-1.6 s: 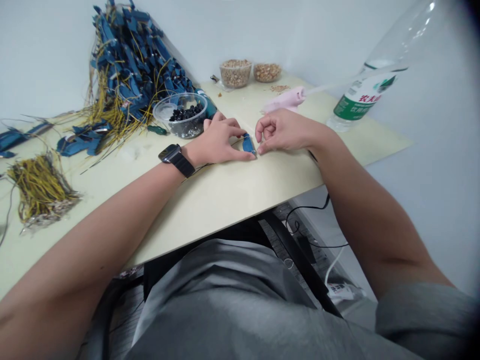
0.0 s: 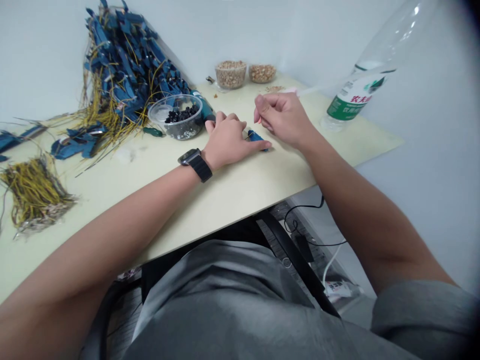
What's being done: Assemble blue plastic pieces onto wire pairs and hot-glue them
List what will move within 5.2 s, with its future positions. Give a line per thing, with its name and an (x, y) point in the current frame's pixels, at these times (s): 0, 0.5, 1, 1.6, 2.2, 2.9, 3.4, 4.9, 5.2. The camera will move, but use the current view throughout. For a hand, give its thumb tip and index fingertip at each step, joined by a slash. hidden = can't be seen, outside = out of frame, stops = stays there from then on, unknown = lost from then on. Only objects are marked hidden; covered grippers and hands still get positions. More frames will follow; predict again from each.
small translucent white scrap: (125, 155) (125, 155) (125, 155) (125, 155) (125, 155) (133, 160) (135, 161) (135, 160) (142, 169)
left hand: (269, 148)/(248, 138) (135, 120)/(129, 147) (126, 157)/(128, 150) (139, 161)/(141, 155) (140, 164)/(146, 154) (128, 163)/(147, 157) (131, 166)/(144, 157) (135, 162)/(134, 156) (146, 165)/(144, 154)
right hand: (239, 87)/(257, 122) (192, 125)/(211, 134) (166, 149)/(178, 147) (161, 158)/(186, 162) (163, 137)/(188, 145) (172, 136)/(185, 141) (165, 141)/(181, 144) (170, 148)/(178, 151) (164, 162)/(167, 163)

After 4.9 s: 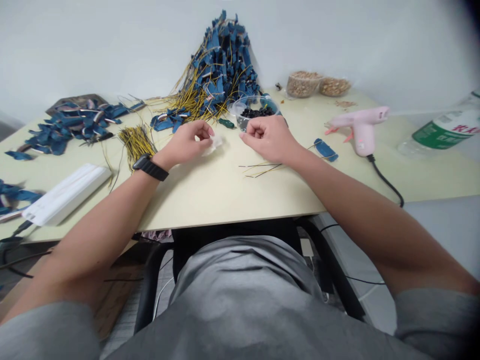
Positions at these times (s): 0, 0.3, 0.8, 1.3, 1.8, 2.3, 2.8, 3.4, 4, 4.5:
small translucent white scrap: (216, 142) (225, 150) (231, 152) (231, 150) (232, 150) (233, 148) (234, 143) (236, 143) (234, 145) (231, 147)
left hand: (210, 144)/(210, 139) (221, 148)/(222, 138) (226, 148)/(228, 150) (227, 149)/(227, 150) (225, 151)/(226, 150) (228, 156)/(230, 157) (234, 149)/(230, 150) (240, 143)/(236, 145) (243, 143)/(231, 146) (233, 142)/(229, 148)
right hand: (242, 139)/(254, 142) (234, 149)/(238, 150) (236, 155)/(236, 155) (236, 153)/(235, 155) (236, 153)/(236, 155) (238, 152)/(239, 155) (231, 145)/(238, 146) (231, 142)/(242, 143) (231, 145)/(237, 146) (227, 145)/(238, 148)

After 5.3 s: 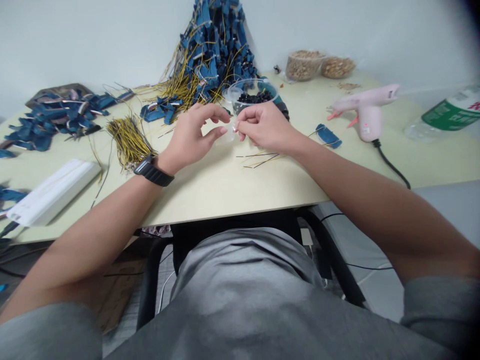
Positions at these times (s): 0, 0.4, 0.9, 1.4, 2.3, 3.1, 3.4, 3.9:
small translucent white scrap: (233, 131) (228, 139) (219, 140) (196, 129) stops
left hand: (233, 125)/(228, 125) (237, 132)/(224, 135) (218, 132)/(223, 138) (214, 130)/(208, 135) (215, 140)/(220, 137) (159, 114)/(157, 114) (134, 109)/(130, 110) (170, 119)/(165, 122)
right hand: (234, 128)/(236, 133) (227, 138)/(231, 140) (233, 121)/(238, 127) (230, 121)/(239, 125) (238, 123)/(238, 129) (236, 128)/(236, 128) stops

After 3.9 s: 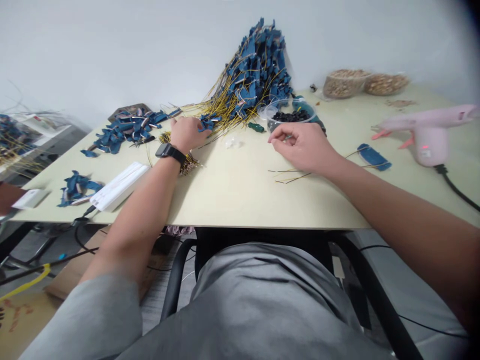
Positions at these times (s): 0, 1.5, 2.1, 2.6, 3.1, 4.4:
black and yellow wire pair: (158, 176) (158, 176) (158, 176) (158, 176) hidden (242, 184)
left hand: (208, 133)/(203, 135) (199, 136)/(199, 137) (146, 180)/(135, 187) unknown
right hand: (270, 146)/(269, 147) (267, 150)/(268, 151) (262, 150)/(268, 152) (264, 150)/(270, 152) (263, 151)/(270, 153) (263, 140)/(269, 144)

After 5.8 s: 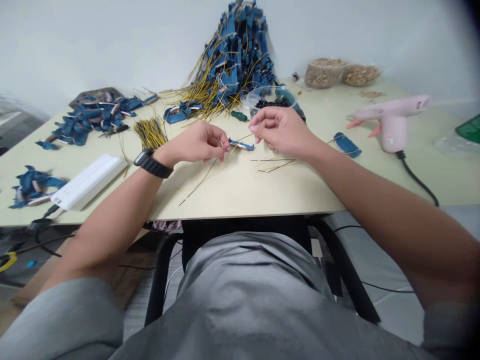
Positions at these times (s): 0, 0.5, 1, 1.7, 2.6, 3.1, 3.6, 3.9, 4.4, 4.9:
blue plastic piece with pale edge: (241, 145) (241, 145) (241, 145) (242, 143) (239, 146) (239, 146) (238, 146) (240, 143) (246, 133) (249, 131)
black and yellow wire pair: (212, 165) (217, 159) (207, 180) (212, 178) (209, 178) (209, 178) (210, 178) (211, 178) (218, 176) (220, 176)
left hand: (224, 159)/(227, 154) (212, 154)/(208, 153) (242, 146)/(235, 152) (228, 142)/(223, 145) (230, 145)/(225, 150) (229, 145)/(222, 148) unknown
right hand: (241, 131)/(251, 130) (246, 131)/(253, 129) (229, 131)/(244, 135) (240, 148)/(243, 145) (243, 146)/(234, 141) (240, 147)/(233, 142) (239, 148)/(233, 143) (240, 145)/(238, 143) (241, 138)/(234, 129) (242, 136)/(236, 137)

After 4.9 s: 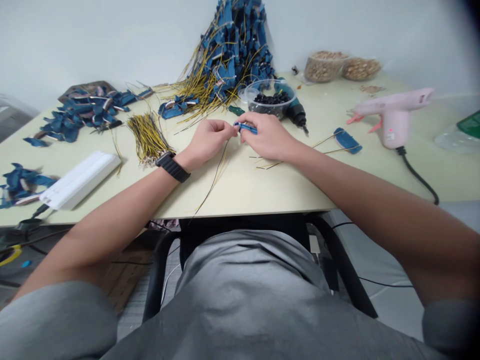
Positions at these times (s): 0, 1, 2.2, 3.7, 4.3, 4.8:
black and yellow wire pair: (217, 173) (219, 176) (221, 178) (225, 178) (226, 178) (230, 177)
left hand: (236, 129)/(232, 141) (238, 125)/(232, 140) (240, 122)/(236, 138) (242, 124)/(236, 140) (248, 126)/(234, 142) (255, 127)/(239, 128)
right hand: (240, 132)/(234, 133) (236, 117)/(239, 131) (242, 115)/(240, 125) (241, 121)/(244, 128) (239, 122)/(251, 129) (241, 122)/(248, 128)

